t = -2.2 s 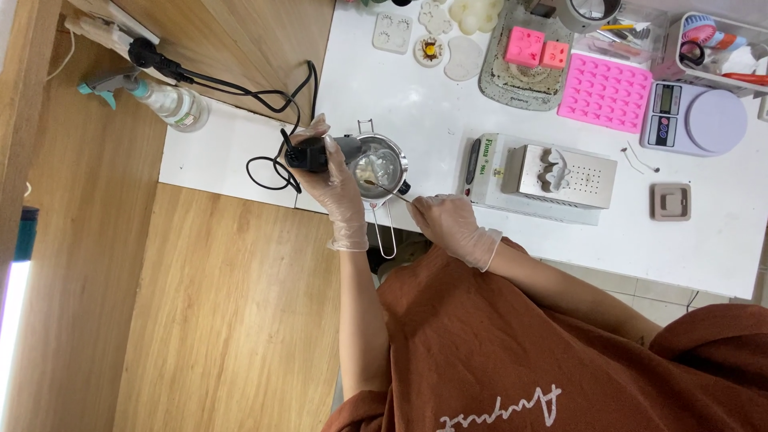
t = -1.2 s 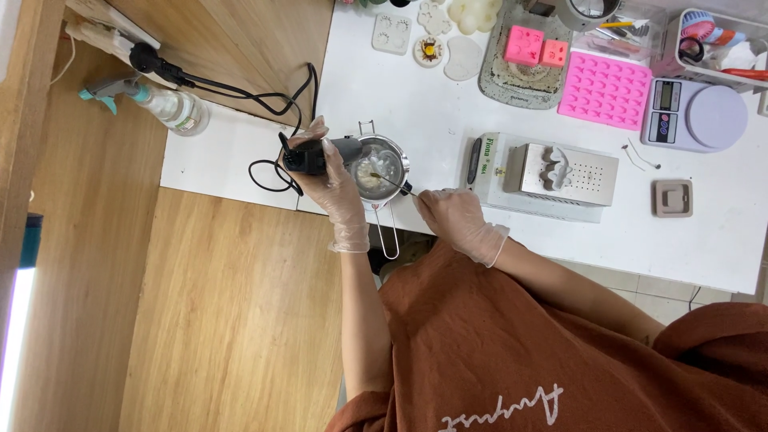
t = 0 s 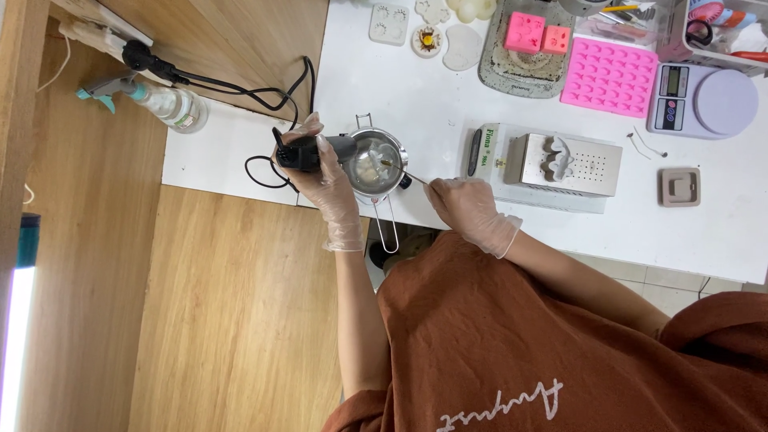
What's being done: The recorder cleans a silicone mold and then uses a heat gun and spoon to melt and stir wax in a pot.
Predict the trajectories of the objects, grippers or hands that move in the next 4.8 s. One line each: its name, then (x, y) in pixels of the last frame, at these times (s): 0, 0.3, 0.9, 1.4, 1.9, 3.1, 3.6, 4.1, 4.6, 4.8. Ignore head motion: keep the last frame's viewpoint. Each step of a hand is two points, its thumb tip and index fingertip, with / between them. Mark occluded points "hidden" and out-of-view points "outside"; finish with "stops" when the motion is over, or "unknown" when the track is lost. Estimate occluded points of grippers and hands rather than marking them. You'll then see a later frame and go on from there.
black heat gun: (313, 151) (312, 151) (316, 147) (322, 149) (319, 148) (328, 155) (330, 158) (319, 174) (314, 184) (312, 187)
long metal spoon: (412, 175) (411, 175) (412, 175) (412, 174) (411, 175) (411, 171) (409, 166) (412, 152) (409, 159) (407, 158)
left hand: (323, 136)/(302, 134) (329, 133)/(307, 130) (335, 130)/(313, 126) (342, 131)/(319, 128) (340, 132)/(319, 128) (339, 134)/(327, 133) (329, 134)/(319, 134) (298, 155)/(299, 155) (293, 166)/(297, 168) (291, 170)/(297, 172)
right hand: (428, 188)/(441, 199) (428, 188)/(442, 199) (427, 188)/(439, 198) (426, 185)/(437, 196) (424, 184)/(437, 198) (426, 182)/(437, 194) (427, 179)/(438, 189) (428, 166)/(440, 175) stops

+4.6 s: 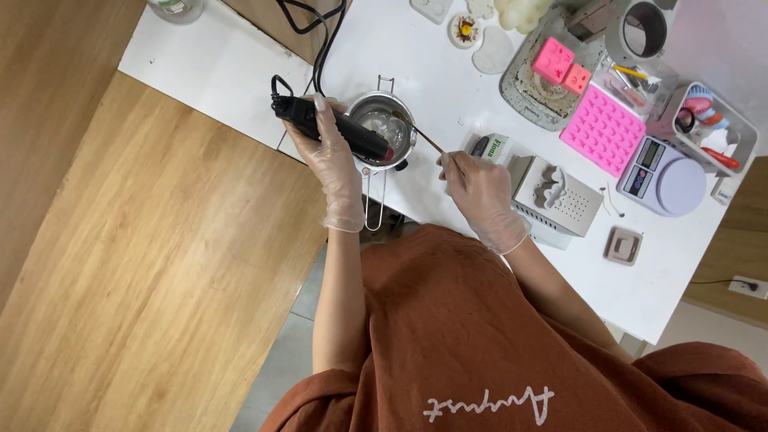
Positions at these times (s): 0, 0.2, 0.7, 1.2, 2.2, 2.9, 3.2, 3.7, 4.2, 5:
black heat gun: (332, 127) (328, 130) (330, 130) (335, 132) (339, 145) stops
long metal spoon: (428, 140) (427, 139) (425, 139) (424, 136) (415, 128) stops
left hand: (319, 99)/(318, 102) (315, 102)/(316, 107) (316, 103)/(316, 109) (320, 107)/(321, 111) (319, 133)/(320, 130) (315, 140)/(316, 135) stops
right hand: (445, 158)/(445, 166) (444, 158)/(447, 164) (444, 159)/(445, 165) (441, 154)/(444, 163) (427, 138)/(435, 148) stops

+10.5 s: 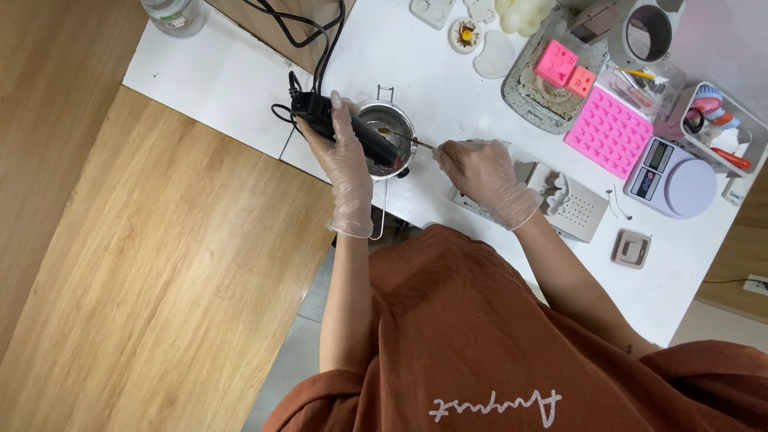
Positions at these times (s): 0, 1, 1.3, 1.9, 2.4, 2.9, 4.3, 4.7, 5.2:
black heat gun: (344, 130) (360, 132) (360, 132) (348, 135) stops
long metal spoon: (418, 142) (422, 144) (421, 139) (418, 136) (416, 141) (411, 146) (404, 148) (410, 126) (415, 127)
left hand: (338, 99)/(321, 95) (355, 103)/(350, 104) (354, 105)/(349, 109) (338, 108)/(336, 110) (332, 111)/(332, 115) (331, 112)/(332, 116) stops
right hand: (435, 153)/(447, 161) (436, 154)/(445, 159) (438, 152)/(445, 155) (437, 133)/(429, 126) (428, 137)/(423, 137) (427, 148)/(420, 140) (411, 152)/(415, 153) (426, 125)/(430, 125) (432, 128)/(430, 120)

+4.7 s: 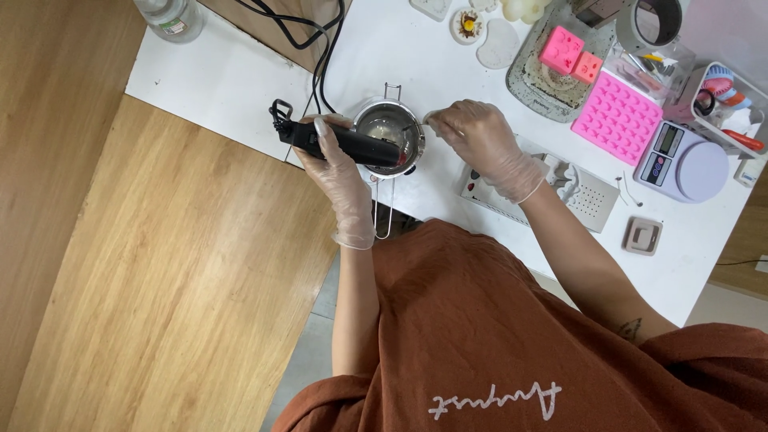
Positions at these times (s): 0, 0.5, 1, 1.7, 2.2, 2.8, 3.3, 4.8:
left hand: (323, 120)/(326, 123) (326, 117)/(328, 119) (329, 115)/(330, 118) (336, 114)/(332, 118) (346, 114)/(337, 119) stops

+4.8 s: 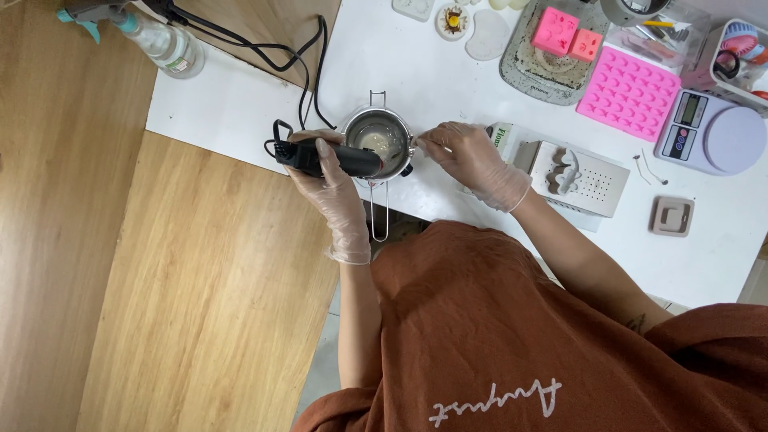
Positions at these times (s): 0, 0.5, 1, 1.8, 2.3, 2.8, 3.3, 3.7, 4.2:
black heat gun: (329, 157) (337, 142) (336, 138) (334, 140) (329, 141) (326, 141) (322, 140) (321, 143) (327, 143)
long metal spoon: (409, 149) (409, 146) (408, 146) (403, 137) (396, 134) (394, 135) (393, 135) (399, 137) (400, 134)
left hand: (324, 137)/(320, 138) (343, 121)/(330, 121) (342, 116)/(331, 117) (341, 118)/(327, 117) (334, 119)/(321, 121) (330, 119)/(317, 121) (328, 118)/(311, 116) (325, 121)/(311, 116) (331, 122)/(318, 119)
right hand: (422, 144)/(421, 140) (421, 143)/(421, 141) (424, 143)/(422, 137) (414, 139)/(407, 130) (409, 131)/(400, 131) (412, 128)/(402, 131) (411, 127)/(401, 131) (413, 124)/(404, 130) (416, 120)/(408, 126)

